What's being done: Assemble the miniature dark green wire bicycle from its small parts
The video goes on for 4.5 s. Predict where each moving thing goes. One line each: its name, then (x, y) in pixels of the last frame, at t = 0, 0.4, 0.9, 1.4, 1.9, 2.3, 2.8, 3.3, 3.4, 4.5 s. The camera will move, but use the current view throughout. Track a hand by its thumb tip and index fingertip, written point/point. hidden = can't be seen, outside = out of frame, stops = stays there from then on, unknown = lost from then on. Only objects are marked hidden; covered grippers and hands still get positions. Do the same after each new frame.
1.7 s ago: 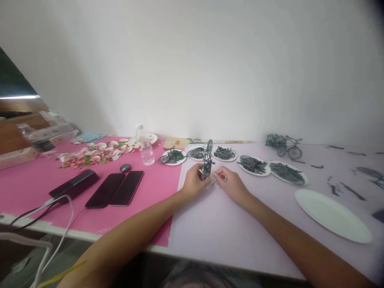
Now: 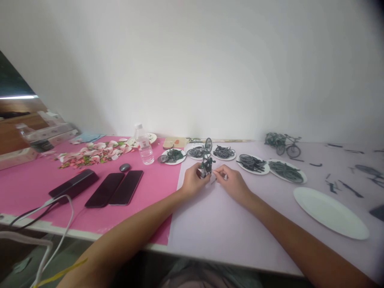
right hand: (215, 172)/(216, 176) (216, 175)/(215, 176) (215, 173)/(215, 176) (215, 173)/(216, 176) (216, 171)/(214, 171) (219, 170)/(215, 169) (219, 168)/(219, 168) (218, 171)/(218, 171) (216, 170)/(218, 172) (220, 165)/(214, 170)

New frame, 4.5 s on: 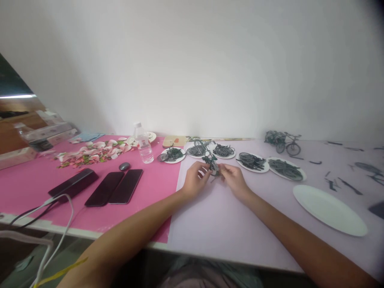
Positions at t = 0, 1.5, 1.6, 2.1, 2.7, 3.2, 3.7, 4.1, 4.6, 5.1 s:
left hand: (211, 171)/(210, 168) (210, 167)/(209, 166) (211, 168)/(209, 169) (208, 165)/(206, 170) (209, 162)/(207, 168) (214, 170)/(213, 173) (214, 172)/(214, 177) (207, 164)/(205, 168) stops
right hand: (220, 163)/(214, 169) (215, 166)/(214, 163) (215, 167)/(215, 161) (214, 165)/(214, 168) (215, 165)/(214, 168) (216, 165)/(215, 167) (214, 167)/(216, 169) (229, 155)/(226, 159) (227, 172)/(229, 174) (233, 173)/(231, 176)

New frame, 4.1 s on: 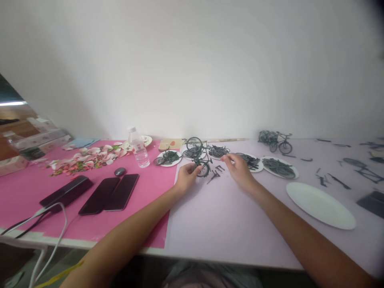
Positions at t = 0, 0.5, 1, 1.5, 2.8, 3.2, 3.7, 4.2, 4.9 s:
right hand: (224, 156)/(221, 160) (223, 173)/(225, 175) (228, 173)/(226, 176) (227, 170)/(225, 173) (221, 164)/(221, 167) (218, 166)/(214, 165) (214, 171)/(211, 173) (212, 171)/(213, 171) (213, 168)/(211, 169)

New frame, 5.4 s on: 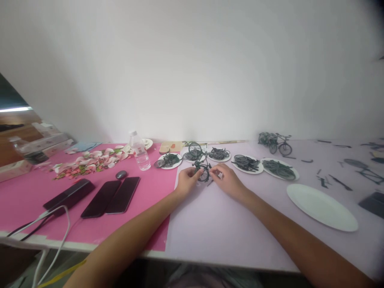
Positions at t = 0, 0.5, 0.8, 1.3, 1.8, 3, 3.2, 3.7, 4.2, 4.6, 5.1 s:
right hand: (212, 173)/(210, 174) (210, 175)/(210, 176) (211, 175)/(210, 176) (211, 175)/(209, 176) (210, 176)/(209, 177) (210, 173)/(210, 173) (211, 172)/(211, 174) (212, 175)/(214, 168) (221, 171)/(216, 173) (220, 172)/(219, 174) (220, 173)/(220, 176)

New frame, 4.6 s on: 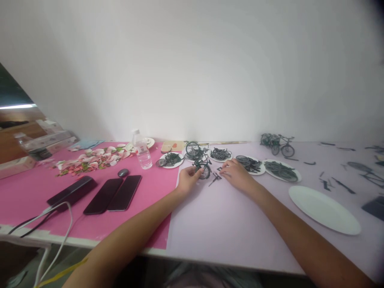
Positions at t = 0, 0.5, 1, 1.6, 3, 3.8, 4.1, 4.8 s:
miniature dark green wire bicycle: (199, 160) (199, 160) (199, 160) (202, 162) (204, 164) stops
right hand: (222, 173)/(220, 175) (221, 173)/(222, 177) (223, 168)/(222, 172) (211, 173)/(210, 176) (209, 177)/(210, 181) (209, 177)/(211, 179) (209, 176)/(211, 179) (209, 177)/(213, 182)

